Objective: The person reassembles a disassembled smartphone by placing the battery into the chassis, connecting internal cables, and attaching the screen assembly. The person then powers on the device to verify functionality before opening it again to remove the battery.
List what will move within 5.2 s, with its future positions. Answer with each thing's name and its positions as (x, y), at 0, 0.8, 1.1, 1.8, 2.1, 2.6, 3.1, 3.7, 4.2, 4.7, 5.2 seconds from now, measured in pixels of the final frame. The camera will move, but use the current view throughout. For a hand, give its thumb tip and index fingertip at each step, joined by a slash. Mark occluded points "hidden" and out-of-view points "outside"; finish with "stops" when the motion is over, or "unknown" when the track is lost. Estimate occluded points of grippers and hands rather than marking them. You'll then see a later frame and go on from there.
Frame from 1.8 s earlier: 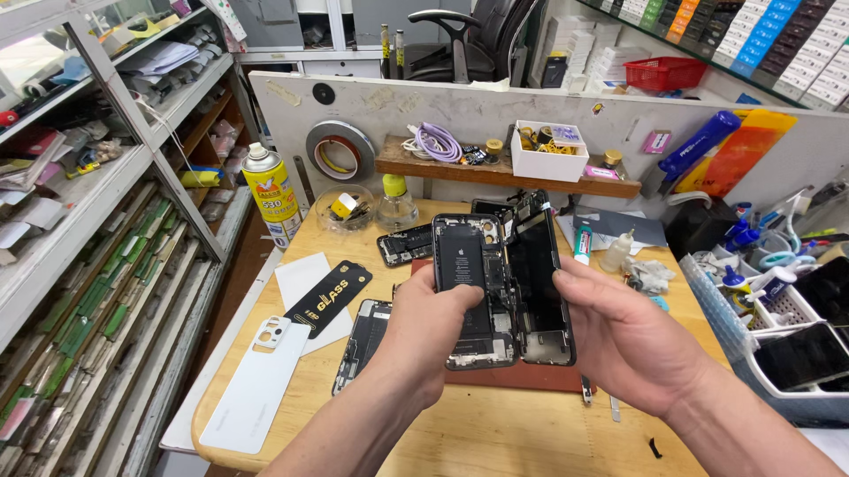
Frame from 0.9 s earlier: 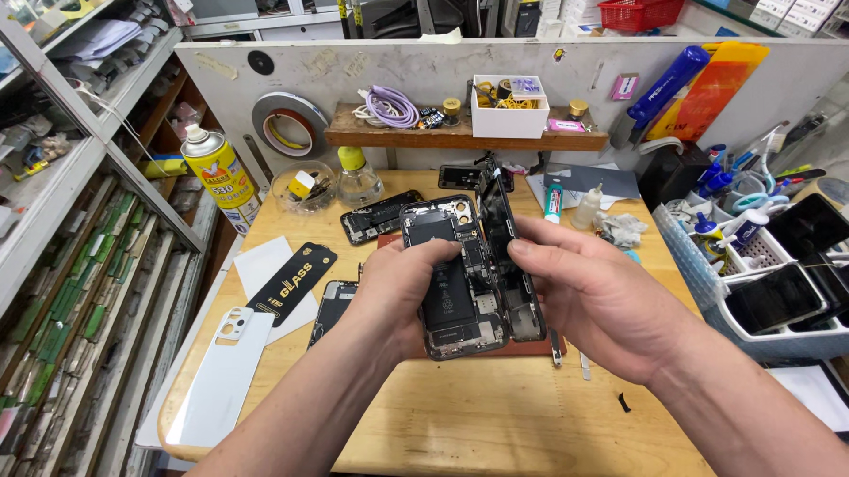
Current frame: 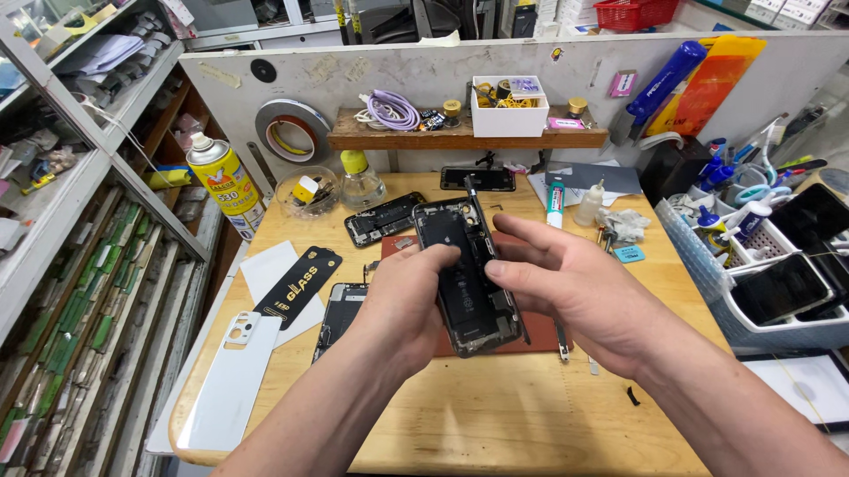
black smartphone: (468, 276) (498, 259) (497, 255) (512, 236) (498, 262) (500, 252) (499, 255) (481, 234) (483, 235) (463, 239) (476, 236)
left hand: (454, 245)/(467, 240) (486, 237)/(503, 230) (509, 259)/(482, 159) (548, 310)/(512, 160) (520, 232)/(499, 175) (453, 162)/(466, 196) (455, 195)/(458, 220) (471, 237)/(503, 240) (454, 231)/(507, 239) (417, 232)/(475, 235) (433, 224)/(496, 231)
right hand: (501, 266)/(496, 223) (491, 286)/(522, 195) (501, 327)/(519, 195) (490, 330)/(520, 179) (499, 329)/(495, 205) (537, 266)/(483, 255) (535, 267)/(489, 252) (480, 284)/(516, 209) (465, 293)/(514, 209) (491, 309)/(504, 219) (535, 224)/(497, 230)

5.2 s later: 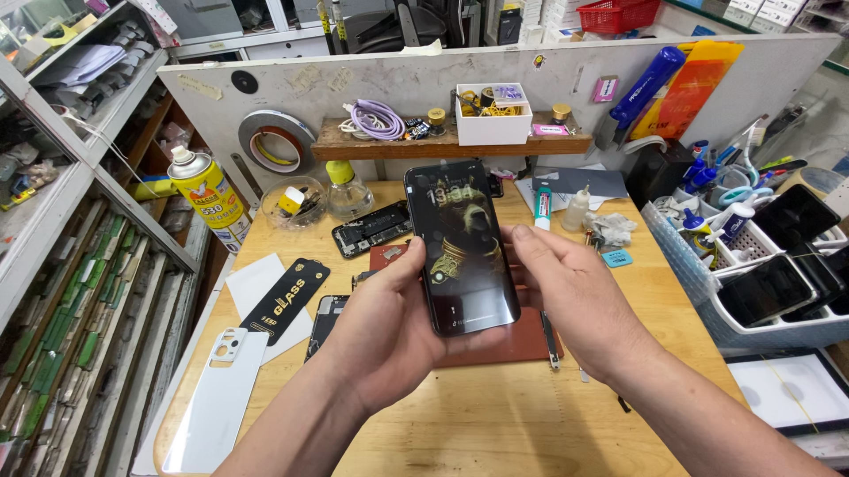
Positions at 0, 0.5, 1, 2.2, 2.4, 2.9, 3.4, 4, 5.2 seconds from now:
black smartphone: (460, 246) (462, 248) (466, 248) (462, 252) (467, 258) (456, 263) (455, 263) (489, 294) (488, 304)
left hand: (416, 236)/(480, 241) (416, 241)/(473, 248) (420, 241)/(471, 248) (415, 228)/(491, 237) (422, 225)/(501, 240) (419, 225)/(498, 248) (419, 221)/(494, 246) (456, 245)/(530, 289) (459, 246)/(539, 295)
right hand: (519, 233)/(482, 239) (494, 227)/(478, 221) (485, 229)/(480, 222) (506, 221)/(479, 223) (509, 226)/(483, 232) (502, 234)/(483, 241) (504, 237)/(485, 242) (547, 123)/(443, 190) (544, 138)/(447, 192)

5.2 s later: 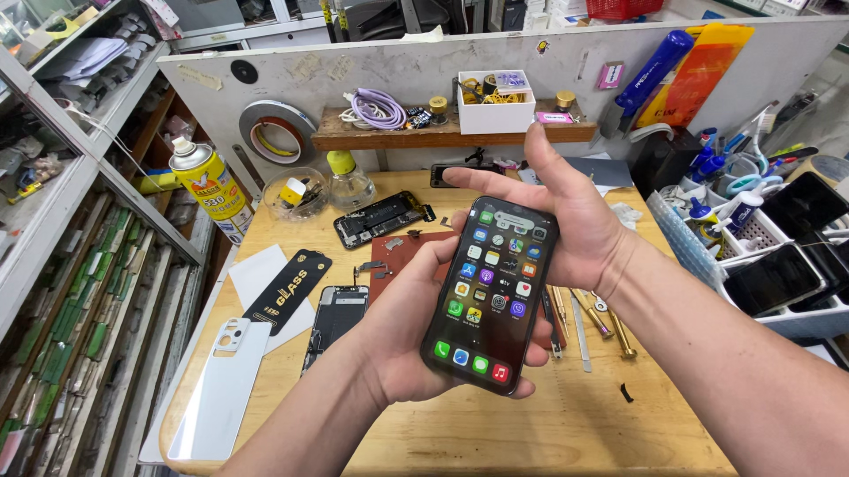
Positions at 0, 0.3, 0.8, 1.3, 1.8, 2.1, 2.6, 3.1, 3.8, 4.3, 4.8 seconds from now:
black smartphone: (490, 294) (492, 296) (492, 293) (494, 295) (491, 296) (495, 297) (497, 298) (469, 279) (469, 276) (466, 273) (464, 266)
left hand: (460, 235)/(541, 284) (464, 236)/(543, 283) (461, 237)/(539, 281) (458, 236)/(542, 281) (459, 236)/(540, 286) (465, 235)/(544, 282) (467, 237)/(544, 283) (426, 221)/(513, 254) (429, 224)/(499, 248) (424, 220)/(501, 249) (415, 215)/(498, 243)
right hand: (547, 124)/(448, 181) (546, 120)/(447, 182) (551, 120)/(447, 180) (550, 120)/(447, 182) (548, 122)/(447, 180) (545, 123)/(447, 185) (543, 120)/(443, 181) (540, 137)/(507, 141) (469, 252)/(477, 206) (495, 232)/(502, 186) (496, 226)/(501, 181)

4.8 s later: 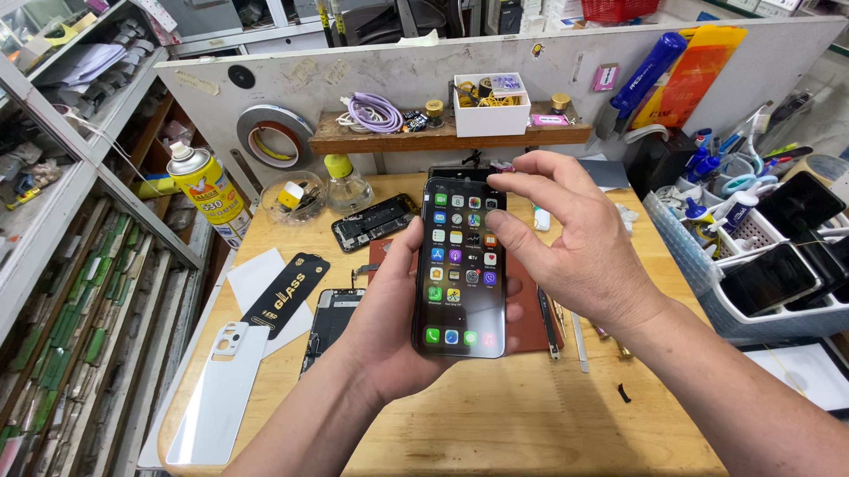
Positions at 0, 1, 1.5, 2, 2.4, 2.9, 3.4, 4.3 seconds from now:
black smartphone: (462, 266) (455, 257) (451, 259) (457, 264) (453, 261) (448, 258) (447, 254) (456, 265)
left hand: (413, 217)/(495, 243) (409, 208)/(490, 235) (402, 215)/(474, 232) (414, 225)/(488, 236) (404, 221)/(485, 241) (401, 222)/(481, 240) (400, 217)/(479, 233) (416, 221)/(494, 240)
right hand: (493, 227)/(498, 182) (482, 248)/(484, 207) (513, 198)/(498, 175) (512, 198)/(488, 182) (518, 221)/(495, 196) (509, 238)/(481, 223) (512, 252)/(481, 235) (521, 184)/(489, 178)

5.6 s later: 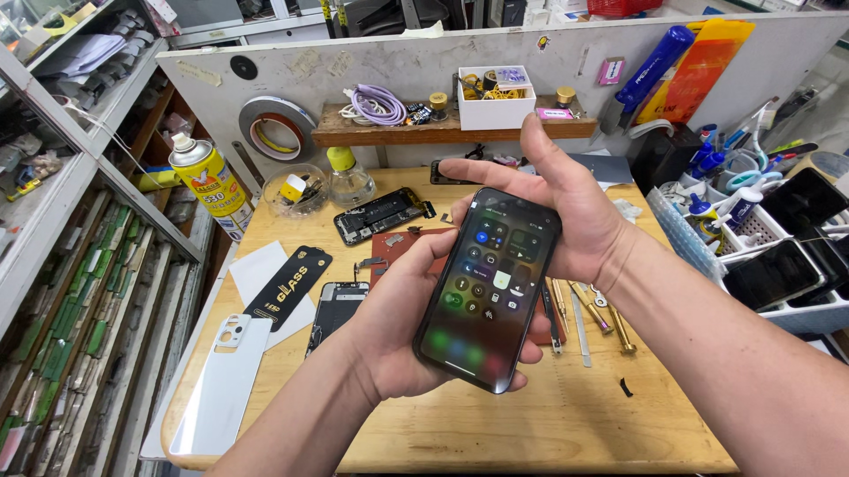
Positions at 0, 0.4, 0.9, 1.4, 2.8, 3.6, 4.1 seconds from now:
black smartphone: (488, 289) (492, 291) (492, 290) (491, 291) (485, 293) (472, 283) (487, 285)
left hand: (461, 235)/(537, 273) (462, 231)/(544, 272) (463, 235)/(542, 275) (460, 234)/(543, 276) (454, 236)/(531, 275) (434, 231)/(507, 256) (445, 231)/(532, 269)
right hand: (543, 112)/(443, 170) (545, 112)/(444, 172) (542, 112)/(446, 173) (549, 112)/(445, 169) (541, 121)/(445, 172) (493, 187)/(467, 190) (538, 111)/(448, 173)

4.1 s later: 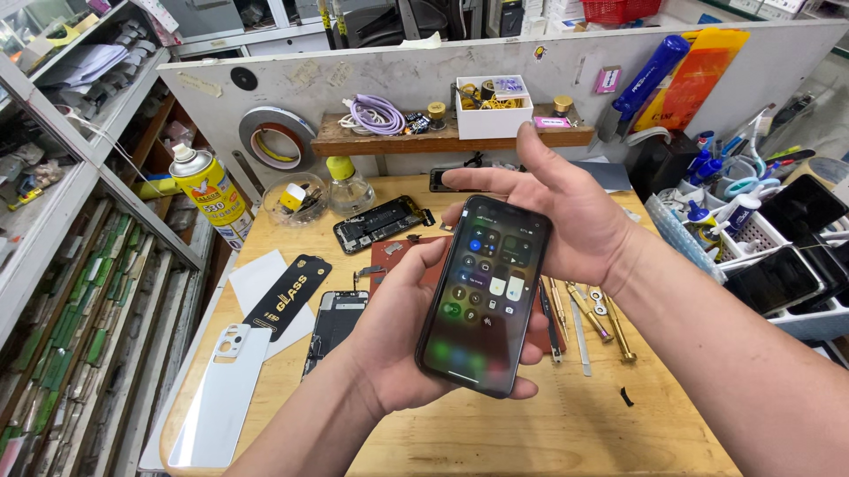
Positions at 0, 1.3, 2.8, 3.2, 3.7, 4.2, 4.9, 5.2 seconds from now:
black smartphone: (484, 294) (482, 294) (482, 295) (481, 294) (445, 268) (427, 266) (430, 275) (419, 271)
left hand: (442, 241)/(529, 277) (442, 244)/(517, 275) (448, 245)/(521, 278) (444, 244)/(516, 280) (407, 235)/(475, 239) (387, 238)/(454, 237) (392, 248)/(452, 253) (376, 233)/(448, 242)
right hand: (532, 122)/(445, 183) (526, 134)/(443, 185) (525, 131)/(445, 187) (524, 131)/(446, 186) (483, 243)/(489, 209) (463, 270)/(468, 231) (409, 323)/(451, 218) (407, 312)/(446, 226)

